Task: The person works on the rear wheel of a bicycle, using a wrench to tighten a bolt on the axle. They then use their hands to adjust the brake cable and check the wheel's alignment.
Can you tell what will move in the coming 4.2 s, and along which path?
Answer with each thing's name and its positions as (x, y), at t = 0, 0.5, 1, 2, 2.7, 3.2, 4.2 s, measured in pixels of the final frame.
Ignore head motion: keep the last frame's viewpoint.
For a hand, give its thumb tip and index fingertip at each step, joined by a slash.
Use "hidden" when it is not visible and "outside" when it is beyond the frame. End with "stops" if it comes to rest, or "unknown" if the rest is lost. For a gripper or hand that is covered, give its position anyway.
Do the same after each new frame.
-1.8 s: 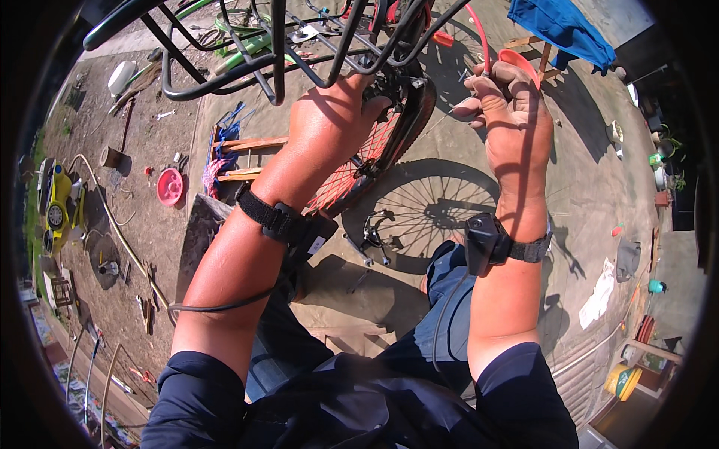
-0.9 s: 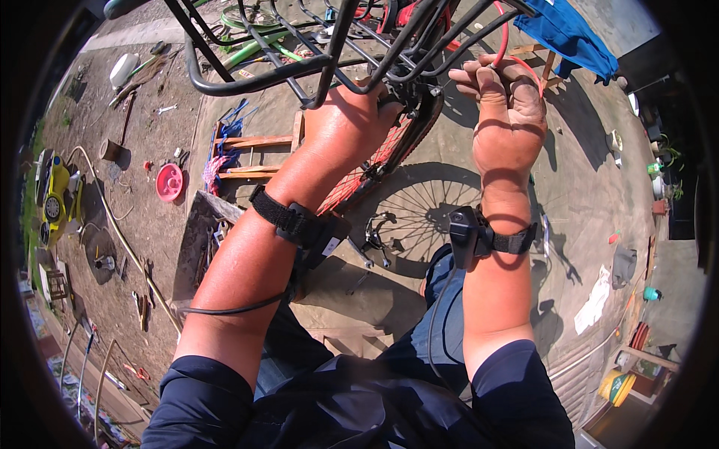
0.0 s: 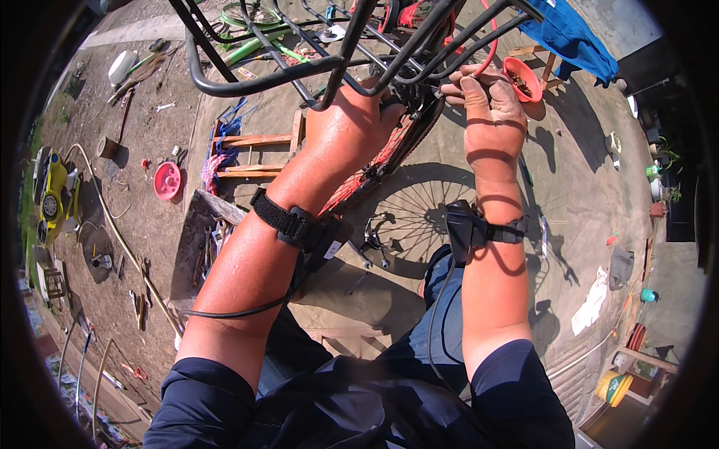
red brake cable: (493, 45) (458, 46) (452, 53) (434, 60) (431, 60) (427, 61) (436, 54)
left hand: (398, 111)/(378, 97) (401, 112)/(381, 97) (392, 107)/(377, 96) (428, 100)/(418, 102) (425, 99)/(415, 102) (424, 102)/(415, 102) (426, 108)/(415, 111)
right hand: (463, 76)/(458, 68) (447, 83)/(440, 80) (452, 88)/(438, 80) (439, 96)/(428, 90) (436, 96)/(425, 89) (437, 93)/(428, 90) (437, 85)/(428, 79)

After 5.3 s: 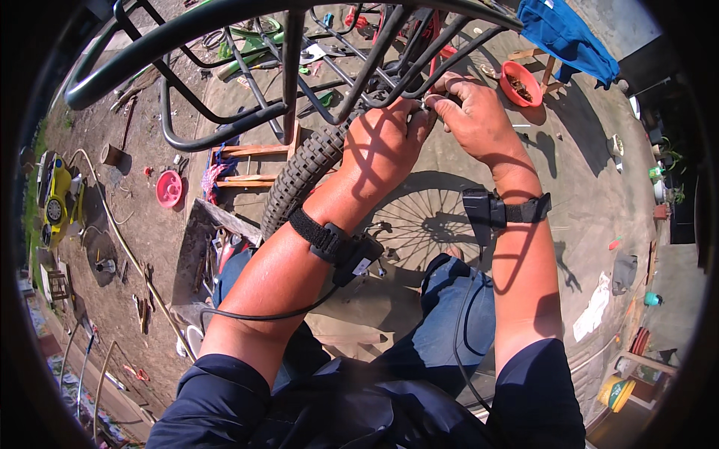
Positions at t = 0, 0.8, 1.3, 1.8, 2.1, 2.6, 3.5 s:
red brake cable: (434, 62) (444, 62) (448, 62) (446, 59) stops
left hand: (421, 119)/(413, 114) (427, 117)/(422, 109) (431, 116)/(424, 104) stops

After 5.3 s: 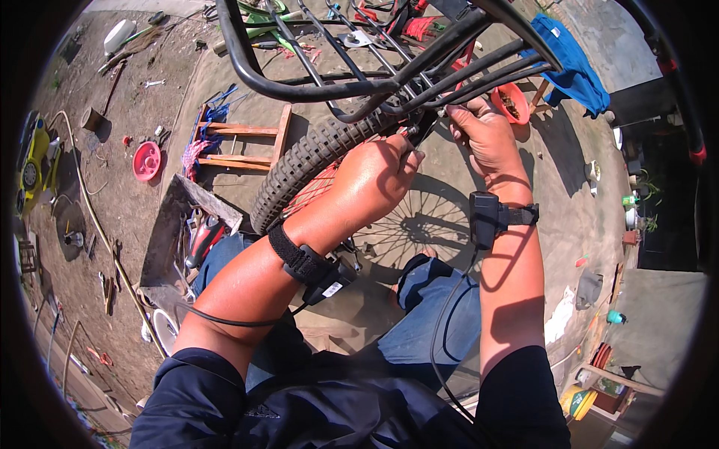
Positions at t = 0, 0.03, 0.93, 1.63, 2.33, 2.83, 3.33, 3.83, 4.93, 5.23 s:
red brake cable: (466, 64) (466, 64) (465, 66) (465, 64) (467, 64) (466, 63) (465, 64) (461, 79) stops
red and black bicycle with basket: (421, 90) (421, 90) (420, 91) (420, 90) (421, 93) (420, 92) (420, 92) (423, 88) (432, 73) (433, 72)

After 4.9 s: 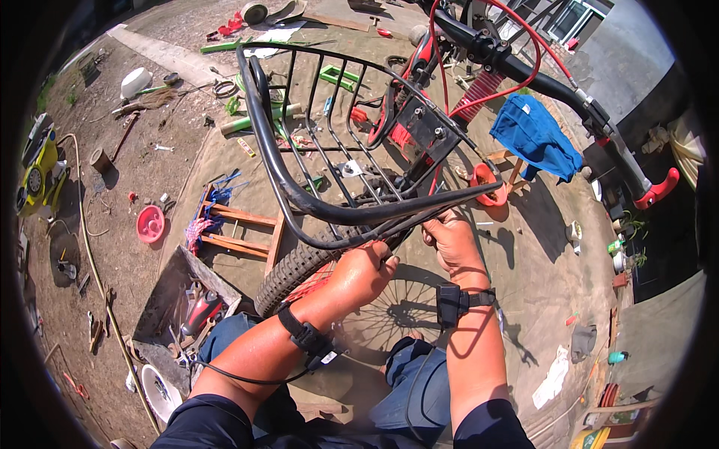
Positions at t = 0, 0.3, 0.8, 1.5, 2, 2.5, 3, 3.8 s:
red and black bicycle with basket: (411, 180) (412, 179) (413, 180) (407, 189) (405, 190) (405, 193) stops

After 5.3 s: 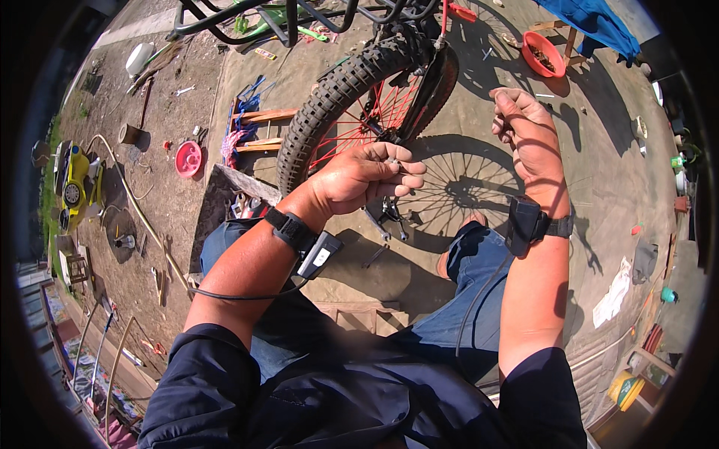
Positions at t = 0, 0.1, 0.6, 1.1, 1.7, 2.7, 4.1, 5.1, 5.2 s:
small metal bolt: (395, 166) (396, 162) (398, 148) (407, 147) (404, 173) hidden hidden hidden hidden
small wooden stool: (359, 314) (359, 314) (359, 314) (359, 314) (359, 314) (359, 314) (353, 313) (399, 307) (402, 304)
left hand: (397, 162)/(410, 156) (396, 158)/(410, 155) (390, 143)/(409, 158) (398, 139)/(413, 168) (402, 178)/(392, 184) (370, 183)/(363, 175) (345, 224)/(344, 221) (400, 214)/(390, 217) (404, 212)/(393, 214)
right hand: (499, 93)/(491, 95) (498, 94)/(491, 95) (465, 121)/(460, 114) (420, 153)/(421, 143) (427, 156)/(430, 147) (477, 265)/(454, 210) (369, 326)/(380, 325) (438, 328)/(433, 326) (444, 321)/(440, 316)

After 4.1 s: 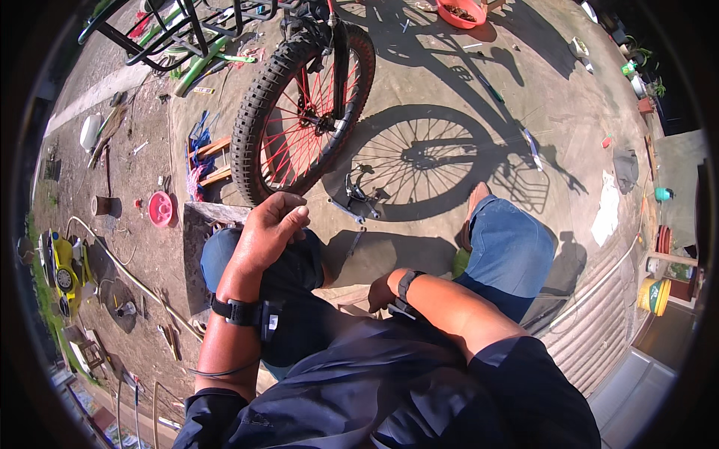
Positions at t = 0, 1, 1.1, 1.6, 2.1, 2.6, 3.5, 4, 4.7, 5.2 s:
small wooden stool: (354, 303) (395, 281) (397, 278) (413, 261) stops
left hand: (306, 207)/(307, 206) (356, 185)/(350, 192) (359, 182)/(352, 189) (342, 171)/(335, 173) (311, 88)/(304, 83) (309, 75)/(309, 70) (317, 68)/(310, 70) (313, 66)/(317, 73) (311, 64)/(315, 71) (316, 62)/(319, 67)
right hand: (371, 309)/(383, 306) (438, 290)/(435, 291) (442, 281)/(438, 279) (416, 180)/(408, 169) (354, 61)/(348, 66) (339, 63)/(336, 62) (332, 60)/(336, 50) (332, 60)/(335, 51) (323, 72)/(321, 69) (338, 58)/(333, 49)

